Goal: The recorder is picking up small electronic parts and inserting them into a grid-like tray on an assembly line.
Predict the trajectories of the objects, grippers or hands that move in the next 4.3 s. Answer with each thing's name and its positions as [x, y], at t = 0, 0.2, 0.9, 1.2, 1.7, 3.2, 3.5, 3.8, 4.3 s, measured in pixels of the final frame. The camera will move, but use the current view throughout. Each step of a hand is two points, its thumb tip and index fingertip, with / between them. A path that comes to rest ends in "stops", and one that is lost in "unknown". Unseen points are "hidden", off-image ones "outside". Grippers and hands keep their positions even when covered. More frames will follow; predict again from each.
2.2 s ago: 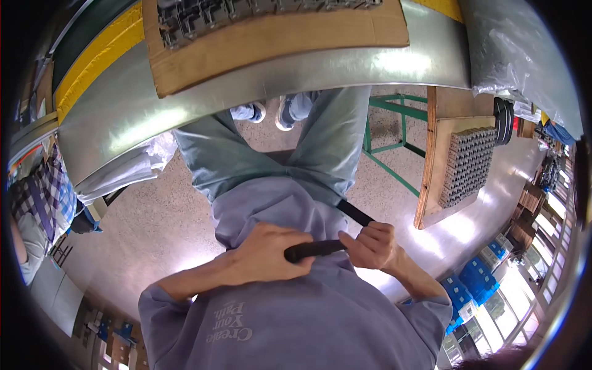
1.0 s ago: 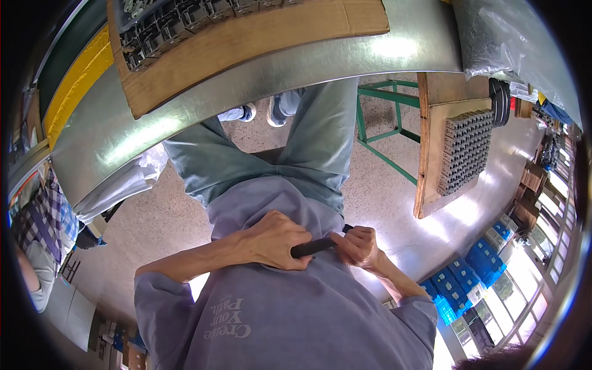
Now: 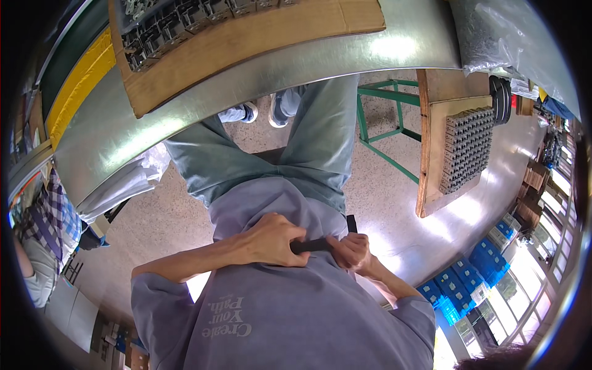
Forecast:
left hand: [305, 257]/[295, 244] [303, 258]/[294, 245] [219, 187]/[225, 189] [212, 135]/[216, 138] [202, 112]/[203, 111] [161, 82]/[157, 62] outside outside outside
right hand: [334, 246]/[328, 236] [334, 250]/[329, 238] [344, 192]/[338, 189] [337, 164]/[332, 163] [321, 112]/[319, 113] [321, 48]/[307, 46] outside outside outside

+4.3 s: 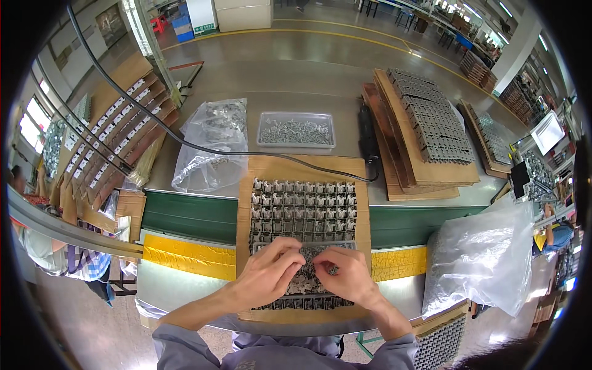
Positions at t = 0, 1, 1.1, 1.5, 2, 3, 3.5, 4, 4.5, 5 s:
small metal plate with pin: hidden [305, 283] [305, 281] [306, 221] [309, 222] [322, 220] hidden hidden hidden hidden
left hand: [298, 263]/[300, 259] [300, 288]/[306, 274] [303, 284]/[306, 272] [301, 215]/[300, 214] [305, 225]/[304, 222] [309, 227]/[313, 223] [312, 225]/[312, 221] [315, 223]/[315, 218] [320, 177]/[319, 165] [315, 236]/[319, 227]
right hand: [318, 266]/[314, 259] [309, 286]/[308, 281] [313, 281]/[311, 277] [321, 272]/[319, 266] [324, 274]/[322, 268] [310, 271]/[310, 266] [315, 271]/[319, 269] [319, 267]/[315, 259] [319, 268]/[315, 261] [336, 259]/[331, 250]

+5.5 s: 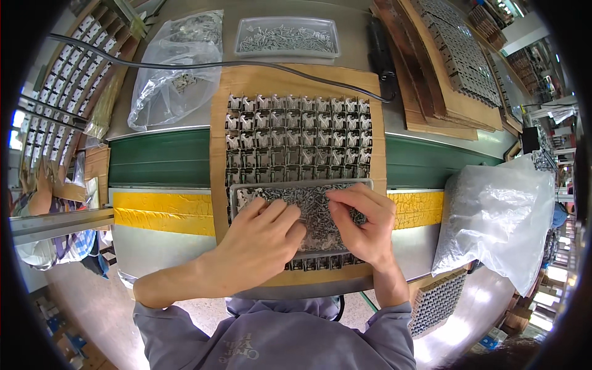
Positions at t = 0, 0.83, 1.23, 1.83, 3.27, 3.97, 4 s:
small metal plate with pin: hidden hidden hidden [302, 231] [298, 145] hidden hidden
left hand: [290, 242]/[289, 235] [284, 240]/[284, 232] [302, 245]/[307, 234] [289, 234]/[296, 228] [288, 151]/[289, 149] [296, 158]/[302, 148] [296, 183]/[304, 172]
right hand: [337, 204]/[331, 192] [337, 206]/[331, 195] [336, 206]/[330, 195] [320, 233]/[306, 222] [327, 212]/[325, 206] [345, 212]/[337, 200] [344, 212]/[337, 200]

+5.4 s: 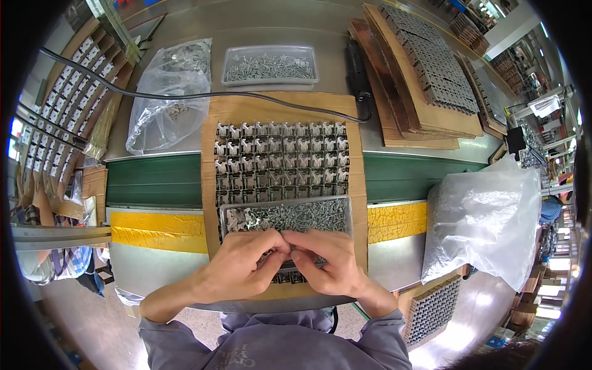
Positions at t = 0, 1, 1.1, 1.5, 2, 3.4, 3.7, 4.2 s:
small metal plate with pin: [290, 250] [260, 168] [263, 169] [264, 171] hidden hidden hidden hidden
small metal plate with pin: hidden hidden hidden hidden hidden [288, 250] [287, 251] [248, 174]
left hand: [277, 255]/[279, 252] [247, 165]/[249, 166] [254, 169]/[255, 167] [256, 176]/[255, 174] [257, 240]/[258, 229] [275, 245]/[282, 238] [279, 259]/[285, 253] [239, 175]/[240, 172]
right hand: [298, 251]/[285, 233] [299, 240]/[297, 232] [302, 239]/[300, 231] [306, 238]/[305, 229] [300, 237]/[297, 231] [296, 252]/[286, 232] [292, 252]/[289, 240] [300, 237]/[297, 228]

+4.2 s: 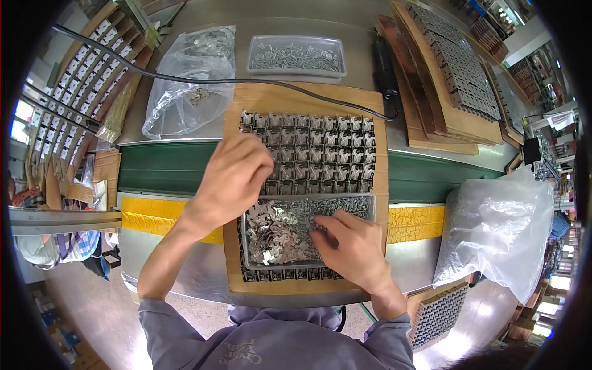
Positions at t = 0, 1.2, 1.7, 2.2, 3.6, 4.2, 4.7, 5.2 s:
small metal plate with pin: hidden hidden [292, 234] [305, 254] [258, 166] hidden hidden hidden
small metal plate with pin: hidden hidden hidden hidden hidden hidden [308, 249] [241, 172]
left hand: [263, 165]/[264, 162] [274, 237]/[278, 233] [283, 238]/[289, 232] [291, 255]/[296, 249] [252, 167]/[253, 164] [258, 215]/[258, 210] [297, 252]/[299, 244] [229, 168]/[230, 167]
right hand: [320, 232]/[318, 223] [325, 232]/[321, 225] [323, 243]/[314, 233] [312, 256]/[310, 232] [327, 233]/[322, 225] [330, 235]/[320, 224] [315, 250]/[310, 234] [308, 249]/[307, 243]

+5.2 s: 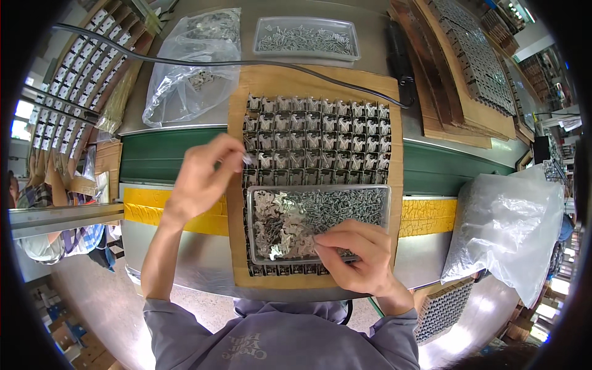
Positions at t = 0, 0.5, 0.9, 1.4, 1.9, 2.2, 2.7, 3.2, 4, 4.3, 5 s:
clear plastic tray of metal plates and pins: [316, 224] [316, 224] [322, 223] [319, 253] stops
small metal plate with pin: hidden hidden hidden hidden hidden hidden hidden hidden hidden [321, 264] [365, 179]
left hand: [235, 156]/[237, 154] [247, 156]/[244, 152] [251, 227]/[247, 223] [254, 259]/[252, 257] [280, 264]/[281, 257] [302, 270]/[299, 261] [307, 265]/[315, 260] [306, 259]/[314, 254] [305, 264]/[318, 257] [308, 270]/[316, 264] [352, 175]/[353, 175]
right hand: [320, 244]/[319, 238] [332, 240]/[331, 234] [381, 225]/[389, 196] [378, 251]/[384, 230] [360, 254]/[363, 237] [337, 253]/[336, 244] [336, 255]/[331, 249] [334, 258]/[327, 242] [338, 259]/[332, 240] [330, 269]/[318, 249] [335, 253]/[333, 248]

